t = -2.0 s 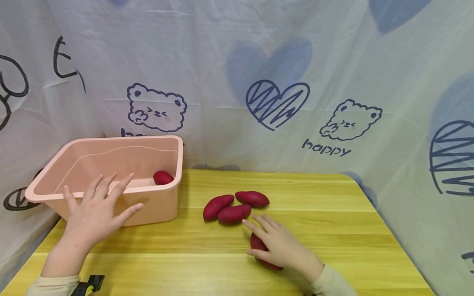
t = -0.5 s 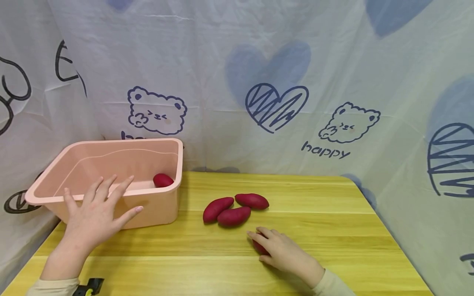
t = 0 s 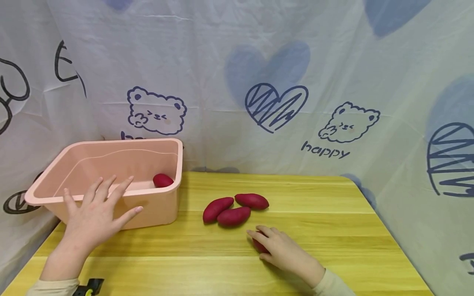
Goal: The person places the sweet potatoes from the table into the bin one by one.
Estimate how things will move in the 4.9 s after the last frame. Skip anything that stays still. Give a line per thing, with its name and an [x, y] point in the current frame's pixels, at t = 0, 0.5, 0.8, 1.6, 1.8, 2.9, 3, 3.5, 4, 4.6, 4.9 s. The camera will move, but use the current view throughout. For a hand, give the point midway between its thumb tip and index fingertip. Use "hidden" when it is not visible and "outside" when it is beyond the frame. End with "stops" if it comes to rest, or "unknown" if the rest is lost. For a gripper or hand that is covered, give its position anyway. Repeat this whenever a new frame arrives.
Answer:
purple-red sweet potato: [265, 247] [264, 242] [262, 235] [248, 224] [245, 222] [221, 206] [217, 203] [203, 191] [188, 179] [169, 163] [159, 158]
right hand: [251, 239] [250, 235] [248, 229] [235, 219] [233, 217] [209, 204] [207, 201] [194, 189] [182, 178] [164, 162] [156, 158]

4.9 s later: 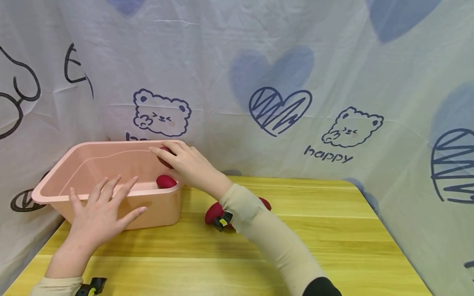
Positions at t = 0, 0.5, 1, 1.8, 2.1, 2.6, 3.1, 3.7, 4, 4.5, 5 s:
purple-red sweet potato: [167, 158] [156, 146] [150, 151] [156, 162] [120, 187] stops
right hand: [160, 159] [150, 146] [144, 151] [149, 159] [150, 158] [151, 158] [158, 158] [175, 160] [183, 163] [199, 169] [211, 185]

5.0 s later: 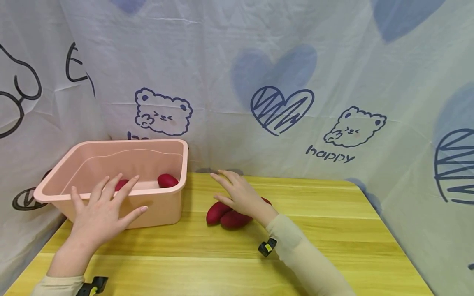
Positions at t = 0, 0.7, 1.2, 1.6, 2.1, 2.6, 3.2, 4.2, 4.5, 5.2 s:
purple-red sweet potato: [236, 220] [236, 220] [236, 220] [236, 220] [237, 221] [238, 221] [237, 222] [230, 213] [226, 208] [216, 193]
right hand: [213, 184] [224, 205] [229, 215] [229, 218] [231, 219] [231, 219] [231, 218] [224, 210] [221, 205] [213, 192]

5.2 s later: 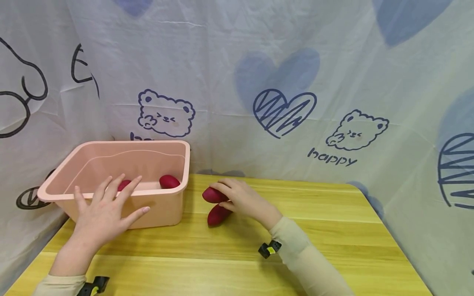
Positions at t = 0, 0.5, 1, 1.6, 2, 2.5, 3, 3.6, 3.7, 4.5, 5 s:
purple-red sweet potato: [218, 195] [208, 180] [192, 167] [172, 160] [161, 160] [156, 165] [157, 166] [156, 181] [156, 181] hidden hidden
right hand: [214, 193] [205, 179] [192, 167] [171, 161] [161, 160] [158, 163] [158, 164] [159, 163] [159, 163] [165, 162] [173, 164]

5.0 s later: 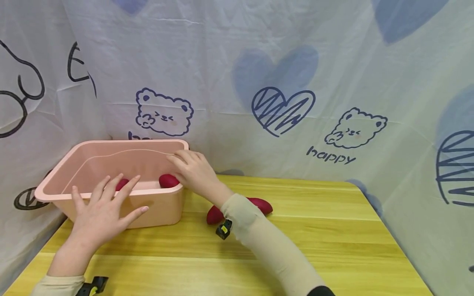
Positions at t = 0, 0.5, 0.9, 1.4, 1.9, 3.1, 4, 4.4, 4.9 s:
right hand: [171, 163] [183, 166] [196, 172] [210, 182] [224, 190] [242, 199] [248, 201] stops

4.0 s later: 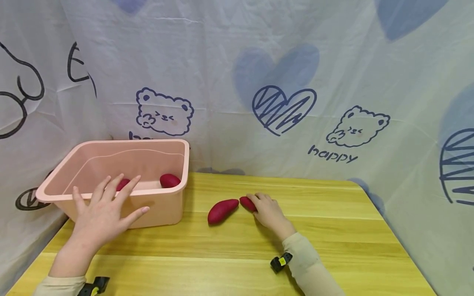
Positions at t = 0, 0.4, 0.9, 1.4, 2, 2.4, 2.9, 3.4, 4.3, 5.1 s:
purple-red sweet potato: [256, 206] [256, 205] [255, 202] [252, 199] [246, 193] [240, 189] [227, 182] [218, 175] [198, 165] [174, 161]
right hand: [249, 200] [248, 199] [248, 197] [245, 193] [241, 187] [235, 184] [224, 178] [215, 171] [197, 161] [175, 160]

